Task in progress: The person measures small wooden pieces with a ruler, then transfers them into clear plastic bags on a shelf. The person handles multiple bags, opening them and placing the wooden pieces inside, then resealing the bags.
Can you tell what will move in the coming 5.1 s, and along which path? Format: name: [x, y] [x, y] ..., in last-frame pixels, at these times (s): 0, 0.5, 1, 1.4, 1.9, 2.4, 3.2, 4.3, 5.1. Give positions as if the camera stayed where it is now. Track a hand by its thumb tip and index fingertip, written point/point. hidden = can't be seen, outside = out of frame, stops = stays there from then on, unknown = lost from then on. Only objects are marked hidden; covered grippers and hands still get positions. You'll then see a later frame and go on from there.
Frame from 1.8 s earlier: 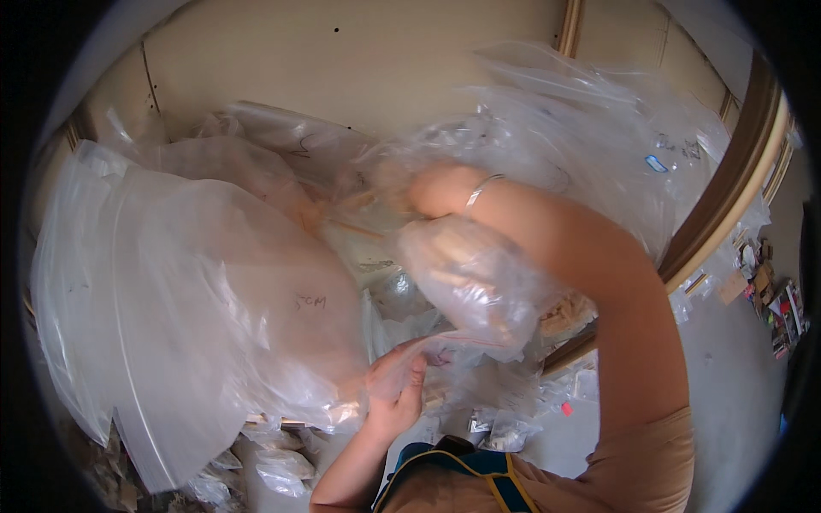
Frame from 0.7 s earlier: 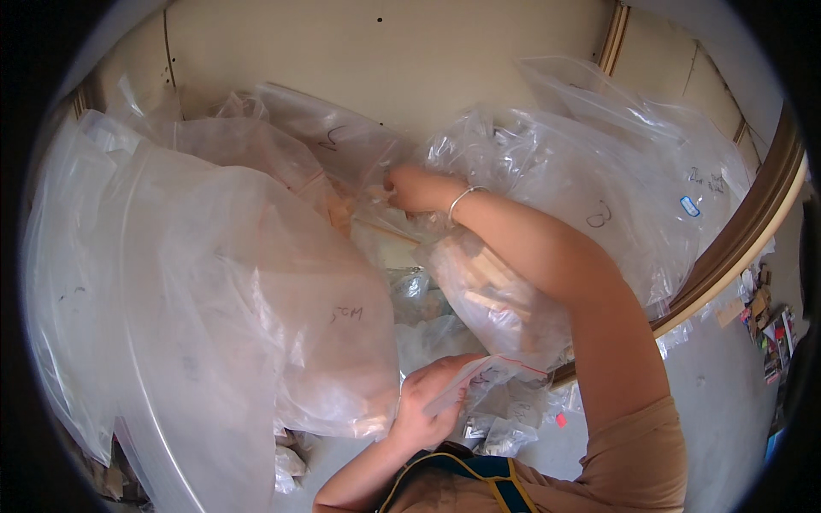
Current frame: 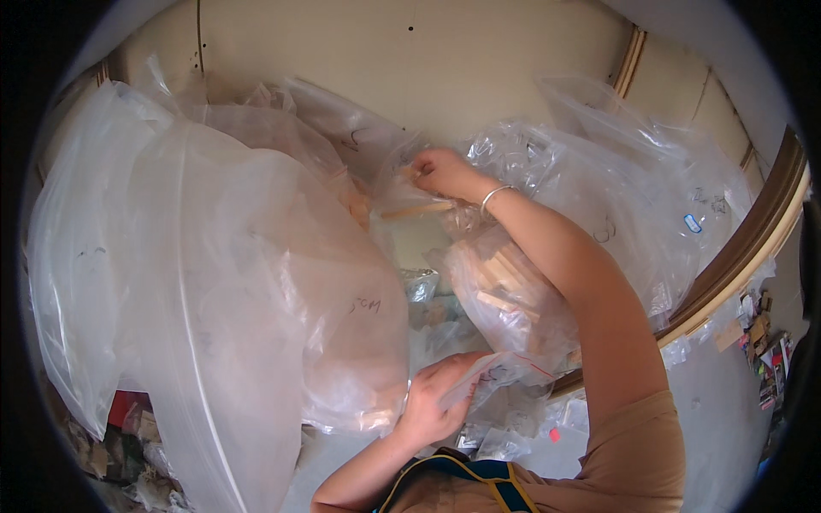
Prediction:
small red-strip zip bag with a few wooden pieces: [494, 391] [494, 386] [487, 377] [487, 373] [481, 372] [482, 375] [494, 373] [494, 375] [488, 382]
small zip bag marked 5 cm: [410, 192] [432, 123] [460, 115] [492, 86] [481, 126] [415, 252] [415, 252] [456, 226] [485, 168]
small zip bag marked 8cm: [500, 160] [500, 160] [500, 160] [500, 160] [500, 160] [500, 160] [436, 177] [469, 141] [469, 141]
left hand: [471, 382]/[488, 357] [470, 379]/[487, 356] [474, 362]/[485, 350] [474, 357]/[479, 357] [474, 354]/[479, 352] [474, 356]/[480, 349] [479, 360]/[486, 350] [476, 369]/[486, 356] [468, 363]/[477, 353]
right hand: [414, 181]/[414, 175] [461, 121]/[458, 120] [517, 135]/[507, 131] [534, 159]/[523, 151] [532, 162]/[518, 161] [486, 194]/[482, 167] [470, 186]/[466, 180] [490, 213]/[497, 201] [440, 183]/[435, 178]

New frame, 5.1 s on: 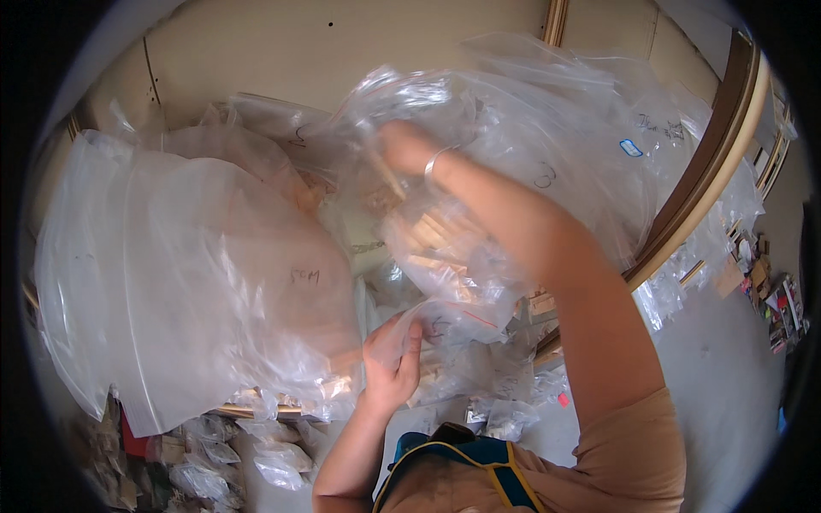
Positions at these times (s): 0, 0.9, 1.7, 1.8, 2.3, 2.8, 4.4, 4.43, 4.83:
small red-strip zip bag with a few wooden pieces: [443, 342] [442, 345] [441, 343] [443, 340] [420, 374] [448, 341] [423, 427] [423, 421] [314, 415]
small zip bag marked 5 cm: [398, 135] [339, 135] stops
large bag of wooden pieces marked 5CM: [250, 289] [250, 289] [250, 289] [214, 290] [445, 204] [451, 193] [478, 180] stops
small zip bag marked 5: hidden hidden hidden hidden [271, 262] [271, 262] [303, 258] [296, 270] [236, 323]
left hand: [419, 325]/[427, 315] [420, 332]/[426, 320] [421, 334]/[428, 318] [424, 337]/[430, 319] [392, 368]/[392, 346] [424, 328]/[436, 302] [373, 415]/[379, 366] [386, 407]/[390, 363] [253, 402]/[254, 360]
right hand: [384, 160]/[380, 157] [352, 179]/[341, 176] [256, 246]/[236, 203] [253, 262]/[237, 226] [465, 216]/[445, 202] [588, 94]/[558, 18] [300, 190]/[286, 174] [276, 229]/[264, 208] [282, 269]/[250, 218]

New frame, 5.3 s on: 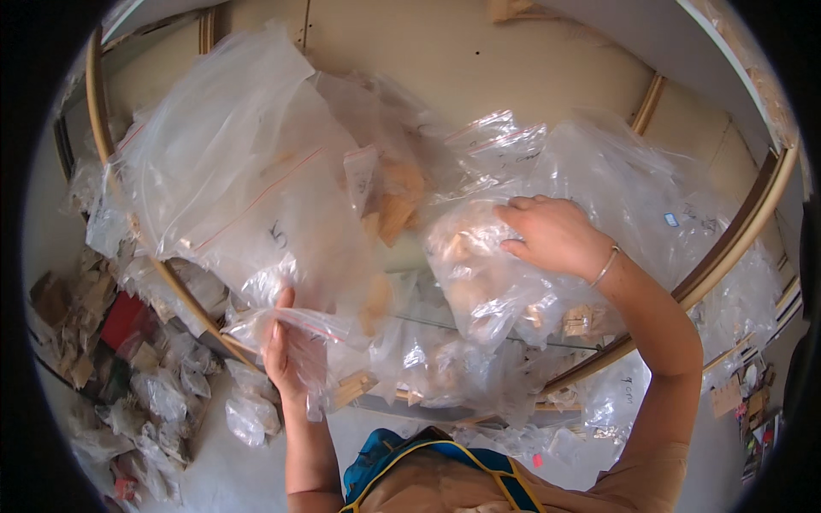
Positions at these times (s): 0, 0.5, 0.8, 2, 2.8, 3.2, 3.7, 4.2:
small red-strip zip bag with a few wooden pieces: [323, 353] [331, 358] [327, 361] [318, 363] [333, 369] [419, 450] [395, 414] [369, 410]
small zip bag marked 5 cm: [507, 156] [507, 156] [499, 145] [364, 286] [446, 258] [407, 379] [423, 405] [395, 392]
large bag of wooden pieces marked 5CM: [545, 237] [549, 192] stops
small zip bag marked 5: [295, 254] [321, 255] [322, 257] [338, 265] [406, 257] [392, 361] [412, 408] [388, 398]
bag of long sticks with Chinese writing: [359, 186] [359, 186] [359, 186] [359, 186] [359, 186] [359, 186] [359, 186] [392, 203]
left hand: [276, 330]/[289, 289] [294, 337]/[310, 297] [298, 340]/[313, 301] [294, 294]/[321, 266] [293, 326]/[326, 290] [419, 420]/[418, 406] [381, 428]/[385, 406] [345, 423]/[341, 388]
right hand: [511, 242]/[509, 217] [487, 116]/[492, 110] [530, 121]/[528, 116] [446, 181]/[430, 185] [521, 183]/[523, 191] [479, 381]/[478, 371] [427, 207]/[414, 192] [430, 170]/[421, 170]

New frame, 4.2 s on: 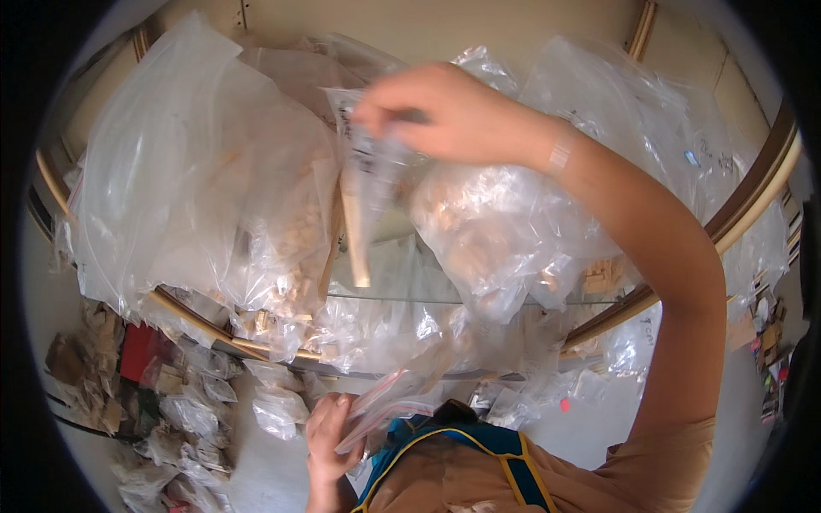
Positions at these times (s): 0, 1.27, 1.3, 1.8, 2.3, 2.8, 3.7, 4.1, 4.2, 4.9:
small red-strip zip bag with a few wooden pieces: [385, 408] [458, 329] [460, 328] hidden hidden hidden hidden hidden hidden hidden
small zip bag marked 5 cm: [410, 378] [472, 323] [474, 322] [479, 327] [476, 329] [476, 333] [478, 328] stops
small zip bag marked 5: [404, 385] [474, 314] [476, 312] [485, 315] [480, 317] stops
bag of long sticks with Chinese writing: [363, 180] [472, 200] [468, 199] [472, 208] stops
clear bag of wide wooden slats: [364, 154] [364, 154] [364, 154] [363, 151] [397, 100] [431, 59] [361, 158] [368, 149] [379, 125] [390, 134]
left hand: [364, 423]/[350, 393] [425, 315]/[443, 288] [430, 307]/[448, 283] [437, 307]/[457, 278] [436, 304]/[457, 279] [437, 306]/[458, 280] [433, 310]/[457, 281] [434, 305]/[454, 281] [434, 307]/[454, 280] [429, 311]/[454, 284]
right hand: [402, 129]/[392, 132] [564, 203]/[556, 206] [559, 191]/[551, 192] [366, 141]/[363, 129] [448, 64]/[448, 65] [508, 58]/[497, 54] [364, 88]/[364, 84] [341, 95]/[344, 89] [394, 55]/[390, 57] [459, 36]/[451, 8]

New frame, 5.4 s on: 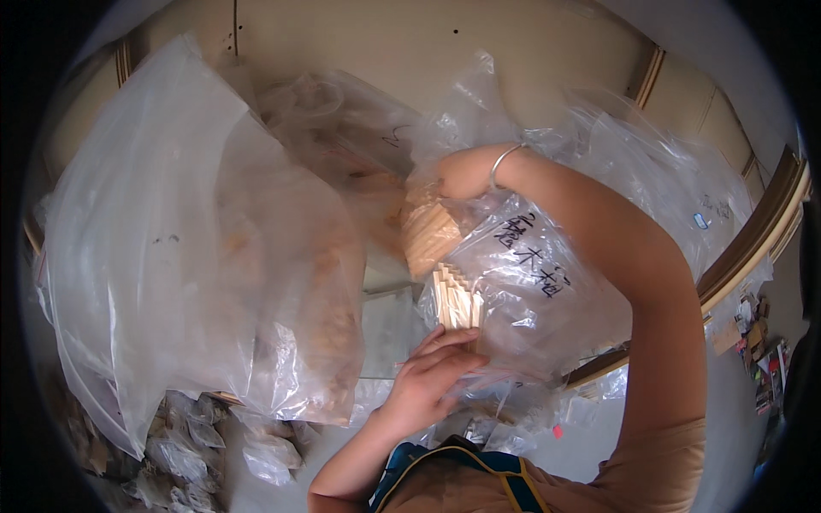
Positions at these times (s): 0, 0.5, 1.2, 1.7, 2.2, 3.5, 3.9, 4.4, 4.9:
large zip bag of short pieces marked 3: [382, 144] [382, 144] [380, 146] [388, 122] [440, 90] [566, 218] [565, 226] [553, 247] [551, 222]
right hand: [453, 198]/[461, 197] [373, 183]/[379, 176] [370, 192]/[387, 182] [387, 140]/[390, 148] [530, 88]/[538, 89] [679, 129]/[689, 137] [682, 164]/[679, 164] [534, 190]/[513, 164] [474, 324]/[444, 300]

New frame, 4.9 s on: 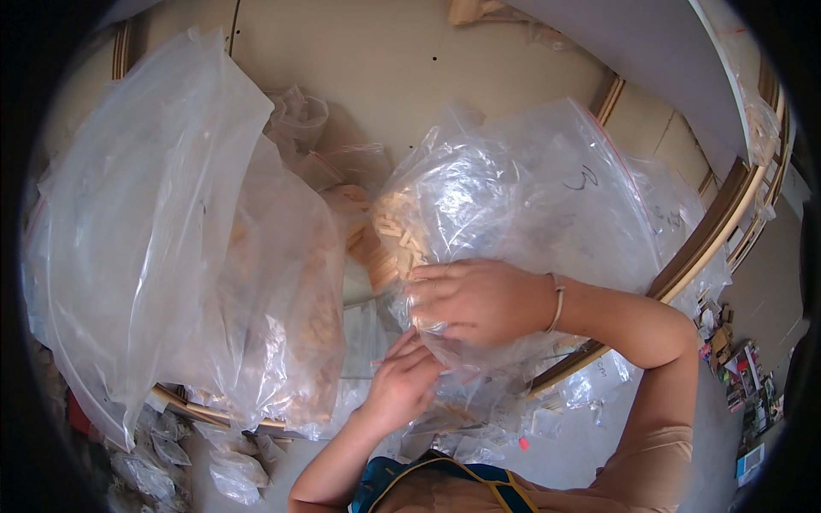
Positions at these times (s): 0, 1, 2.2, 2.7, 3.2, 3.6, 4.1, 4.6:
small zip bag marked 5 cm: [468, 400] [464, 396] hidden [463, 412] [470, 407] [462, 416] [449, 423] [463, 432]
small zip bag marked 5: hidden hidden hidden hidden hidden hidden [457, 416] [471, 427]
large zip bag of short pieces marked 3: [513, 231] [545, 296] stops
clear zip bag with a small wooden bundle: [349, 180] [341, 184] [343, 189] [395, 141] [347, 283] [411, 186] [490, 198] [367, 237]
left hand: [432, 379]/[449, 363] [433, 388]/[445, 372] [434, 381]/[452, 362] [435, 375]/[450, 358] [433, 388]/[452, 372] [424, 398]/[445, 385] [409, 408]/[430, 391] [421, 414]/[442, 403]
right hand: [445, 323]/[417, 302] [351, 196]/[349, 191] [350, 213]/[356, 209] [408, 164]/[389, 139] [440, 239]/[445, 235] [457, 211]/[461, 201] [422, 239]/[409, 209] [388, 308]/[381, 252]

